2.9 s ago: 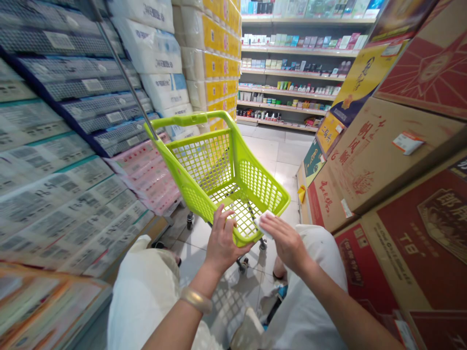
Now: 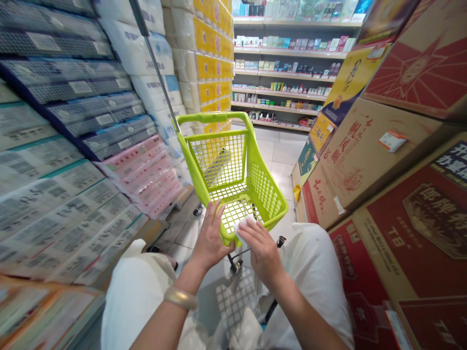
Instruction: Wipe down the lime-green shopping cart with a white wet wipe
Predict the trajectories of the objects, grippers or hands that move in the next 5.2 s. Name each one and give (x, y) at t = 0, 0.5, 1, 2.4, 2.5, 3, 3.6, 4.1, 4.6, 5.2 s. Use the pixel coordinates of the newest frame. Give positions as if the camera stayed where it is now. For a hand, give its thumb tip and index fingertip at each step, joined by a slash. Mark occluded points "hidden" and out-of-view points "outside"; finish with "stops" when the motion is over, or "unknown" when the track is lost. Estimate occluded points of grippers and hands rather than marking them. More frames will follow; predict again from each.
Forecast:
lime-green shopping cart: (231, 184) (232, 184) (234, 184) (230, 186) (232, 186) (231, 185) (231, 167) (235, 157) (239, 154) (239, 154)
white wet wipe: (245, 227) (250, 226) (267, 216) (253, 228) (262, 222) (267, 214) (240, 199) (244, 171) (232, 173) (247, 163)
left hand: (232, 238)/(226, 206) (226, 242)/(213, 206) (248, 247)/(250, 220) (241, 248)/(238, 248) (239, 248)/(235, 248) (224, 236)/(221, 238) (234, 213)/(230, 189) (234, 194)/(228, 183) (236, 186)/(231, 180) (228, 188)/(219, 186)
right hand: (258, 236)/(242, 227) (264, 236)/(247, 225) (269, 233)/(255, 220) (266, 239)/(250, 227) (270, 237)/(255, 225) (273, 225)/(258, 215) (249, 207)/(235, 198) (248, 179)/(237, 174) (240, 175)/(229, 173) (249, 172)/(238, 166)

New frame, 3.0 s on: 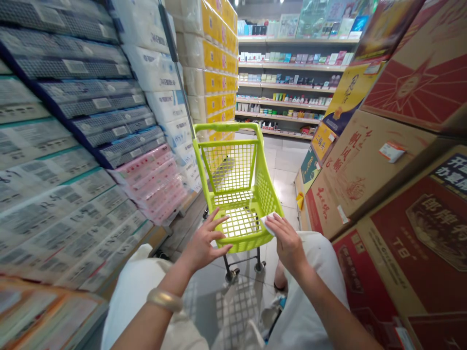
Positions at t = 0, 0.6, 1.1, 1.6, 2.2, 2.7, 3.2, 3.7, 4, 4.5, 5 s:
lime-green shopping cart: (235, 193) (236, 175) (239, 165) (243, 163) (243, 163) (242, 163) (240, 163) (237, 163) (237, 162) (234, 161) (233, 162)
white wet wipe: (270, 222) (244, 207) (248, 179) (236, 180) (250, 171) (249, 171) (231, 181) (231, 180) (231, 181) (239, 174) (251, 166)
left hand: (228, 243)/(225, 246) (238, 220)/(234, 197) (238, 201)/(232, 191) (240, 194)/(235, 188) (232, 195)/(223, 194) (231, 193)/(228, 191) (230, 196)/(228, 196) (228, 195)/(228, 196) (227, 195)/(225, 197) (233, 188)/(232, 182) (233, 185)/(231, 186)
right hand: (276, 233)/(261, 223) (252, 214)/(239, 206) (252, 187)/(241, 182) (243, 183)/(233, 180) (253, 180)/(242, 174) (251, 180)/(240, 173) (240, 186)/(228, 181) (240, 185)/(228, 182) (242, 185)/(229, 180) (245, 181)/(233, 177) (253, 175)/(243, 168)

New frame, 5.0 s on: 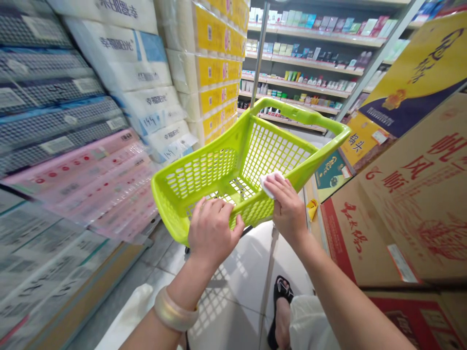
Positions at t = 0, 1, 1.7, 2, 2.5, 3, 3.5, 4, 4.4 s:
lime-green shopping cart: (238, 172) (235, 173) (236, 173) (237, 173) (236, 174) (236, 175) (235, 173) (234, 173) (228, 179)
white wet wipe: (271, 183) (235, 206) (253, 192) (264, 186) (258, 189) (244, 196) (241, 200) (249, 195) (251, 190)
left hand: (236, 214)/(234, 213) (227, 216)/(224, 219) (229, 217)/(226, 218) (230, 218)/(227, 219) (229, 218)/(227, 220) (229, 219)/(227, 220) (229, 220)/(226, 219) (227, 217)/(224, 219) (230, 208)/(229, 199)
right hand: (272, 198)/(255, 185) (251, 213)/(231, 204) (260, 206)/(241, 194) (267, 201)/(249, 189) (263, 203)/(245, 191) (251, 209)/(233, 198) (246, 211)/(229, 201) (255, 206)/(239, 197) (251, 207)/(235, 197)

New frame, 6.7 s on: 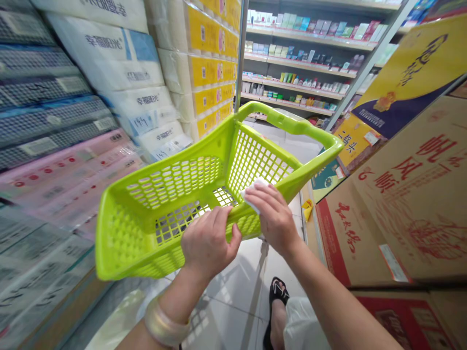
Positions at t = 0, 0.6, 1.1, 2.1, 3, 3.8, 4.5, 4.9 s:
lime-green shopping cart: (210, 191) (211, 190) (210, 189) (209, 191) (210, 191) (209, 189) (202, 186) (202, 186)
white wet wipe: (254, 192) (265, 186) (243, 199) (264, 186) (280, 179) (302, 174) (270, 189) (279, 188)
left hand: (233, 223)/(232, 211) (232, 224)/(232, 212) (232, 224)/(232, 212) (233, 224)/(232, 211) (232, 225)/(232, 212) (210, 216)/(211, 215) (240, 219)/(238, 199) (237, 221)/(235, 203)
right hand: (261, 205)/(243, 196) (267, 199)/(249, 189) (255, 206)/(238, 199) (268, 198)/(251, 192) (278, 193)/(261, 185) (301, 188)/(284, 177) (288, 200)/(267, 189) (297, 199)/(278, 187)

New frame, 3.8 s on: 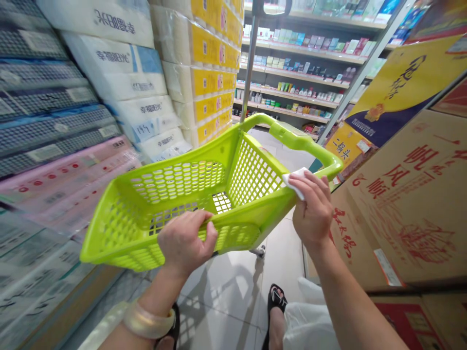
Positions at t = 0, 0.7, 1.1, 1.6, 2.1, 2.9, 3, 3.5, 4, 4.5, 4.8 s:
lime-green shopping cart: (208, 194) (202, 192) (202, 192) (201, 193) (207, 193) (218, 193) (219, 192) (217, 192) (189, 227) (179, 262) (181, 267)
white wet wipe: (296, 181) (266, 195) (275, 194) (285, 190) (325, 190) (311, 201) (330, 199) (329, 211) (323, 291) outside outside
left hand: (209, 221)/(210, 221) (238, 224)/(237, 205) (235, 226)/(233, 208) (234, 227)/(233, 211) (217, 221)/(219, 214) (222, 223)/(225, 217) (222, 222)/(224, 216) (202, 213)/(206, 214) (236, 327)/(247, 304) outside unknown
right hand: (296, 194)/(279, 184) (283, 205)/(264, 196) (292, 205)/(274, 194) (295, 203)/(279, 194) (317, 205)/(306, 196) (317, 217)/(295, 209) (338, 211)/(321, 202) (338, 224)/(326, 216) (333, 319)/(306, 314) unknown

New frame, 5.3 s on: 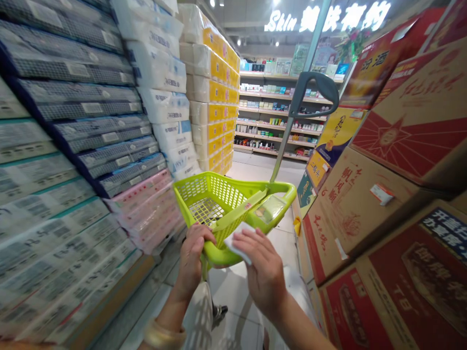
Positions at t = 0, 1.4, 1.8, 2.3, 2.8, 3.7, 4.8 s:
lime-green shopping cart: (226, 209) (235, 206) stops
white wet wipe: (239, 241) (242, 217) (264, 210) (256, 236) (244, 244) (241, 241) (280, 235)
left hand: (202, 236)/(213, 249) (253, 245)/(234, 251) (240, 246)/(223, 247) (235, 255)/(220, 246) (231, 251)/(222, 245) (233, 251)/(223, 246) (229, 252)/(222, 247)
right hand: (249, 251)/(232, 243) (250, 213)/(244, 221) (269, 216)/(255, 214) (267, 253)/(251, 241) (260, 262)/(243, 248) (259, 254)/(239, 242) (277, 256)/(272, 242)

